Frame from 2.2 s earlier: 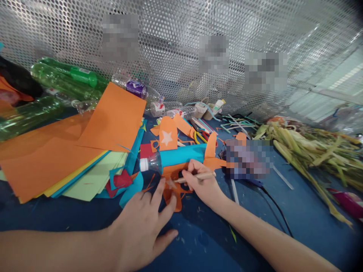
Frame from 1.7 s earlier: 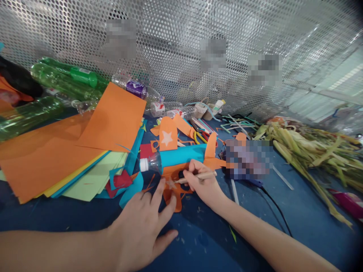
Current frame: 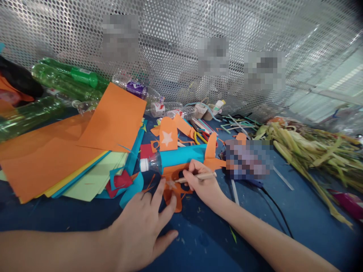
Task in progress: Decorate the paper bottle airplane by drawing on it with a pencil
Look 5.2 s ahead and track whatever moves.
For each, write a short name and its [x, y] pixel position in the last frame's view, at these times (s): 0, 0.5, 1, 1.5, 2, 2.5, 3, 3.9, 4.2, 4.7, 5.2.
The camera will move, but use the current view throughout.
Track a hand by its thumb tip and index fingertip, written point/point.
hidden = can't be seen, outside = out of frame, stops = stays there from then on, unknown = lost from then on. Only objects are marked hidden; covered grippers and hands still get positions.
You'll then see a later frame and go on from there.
blue bottle airplane with orange star wings: [180, 159] [181, 158] [178, 158] [177, 154] [174, 157] [175, 155] [174, 154] [174, 154] [172, 153] stops
wooden pencil: [196, 178] [197, 177] [234, 173] [241, 147] [231, 148] [234, 143] [193, 142] [191, 148] [188, 151] [185, 150] [181, 154]
left hand: [174, 229]/[175, 198] [173, 228]/[174, 198] [175, 230]/[175, 194] [169, 209]/[169, 178] [179, 219]/[174, 186] [155, 157]/[158, 147] [151, 160]/[161, 143] [154, 160]/[165, 144] stops
right hand: [184, 171]/[193, 177] [185, 171]/[195, 177] [222, 155]/[225, 170] [231, 135]/[225, 138] [224, 140]/[216, 145] [227, 135]/[223, 136] [171, 130]/[176, 136] [181, 135]/[192, 146] [173, 141]/[185, 151] [171, 140]/[182, 151] [167, 147]/[177, 153]

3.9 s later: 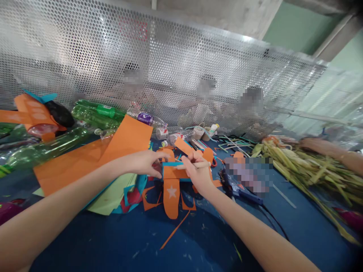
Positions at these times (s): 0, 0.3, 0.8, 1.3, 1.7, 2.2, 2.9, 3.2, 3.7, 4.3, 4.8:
wooden pencil: [192, 166] [189, 169] [187, 168] [183, 171] [186, 169] [190, 166] [194, 161] [191, 163] [188, 165] [189, 164] [193, 161]
right hand: [183, 155]/[192, 165] [177, 160]/[186, 169] [175, 160]/[184, 169] [172, 166]/[180, 171] [178, 164]/[186, 169] [180, 160]/[188, 167] [186, 156]/[193, 161] [182, 157]/[188, 162] [177, 159]/[184, 164] [181, 163]/[187, 166] [185, 158]/[192, 162]

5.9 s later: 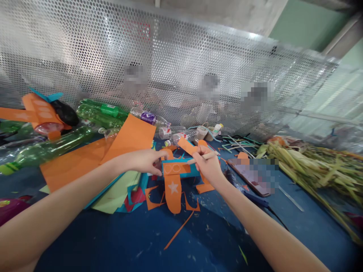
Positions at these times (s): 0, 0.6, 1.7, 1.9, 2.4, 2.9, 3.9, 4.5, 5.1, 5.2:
wooden pencil: [202, 158] [198, 162] [202, 159] [200, 158] [194, 158] [194, 163] [187, 168] stops
right hand: [194, 154]/[199, 160] [189, 158]/[198, 162] [194, 154]/[199, 161] [193, 150]/[197, 159] [189, 150]/[190, 155] [185, 154]/[190, 163] [178, 162]/[186, 168] stops

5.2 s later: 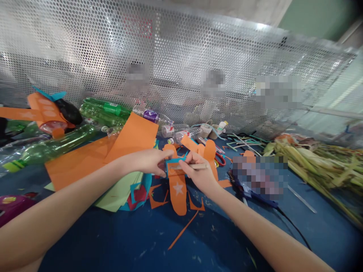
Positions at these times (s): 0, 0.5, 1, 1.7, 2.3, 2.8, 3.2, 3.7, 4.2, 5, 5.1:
wooden pencil: [190, 167] [190, 166] [192, 165] [191, 165] [192, 164] [194, 164] [193, 165] [196, 164] [195, 164] [195, 165] [198, 163]
right hand: [180, 161]/[188, 167] [180, 161]/[188, 167] [183, 159]/[190, 166] [182, 159]/[189, 166] [184, 159]/[192, 165] [185, 159]/[193, 165] [185, 159]/[193, 165] [187, 159]/[194, 165] [186, 159]/[194, 164] [187, 159]/[195, 165] [190, 153]/[195, 162]

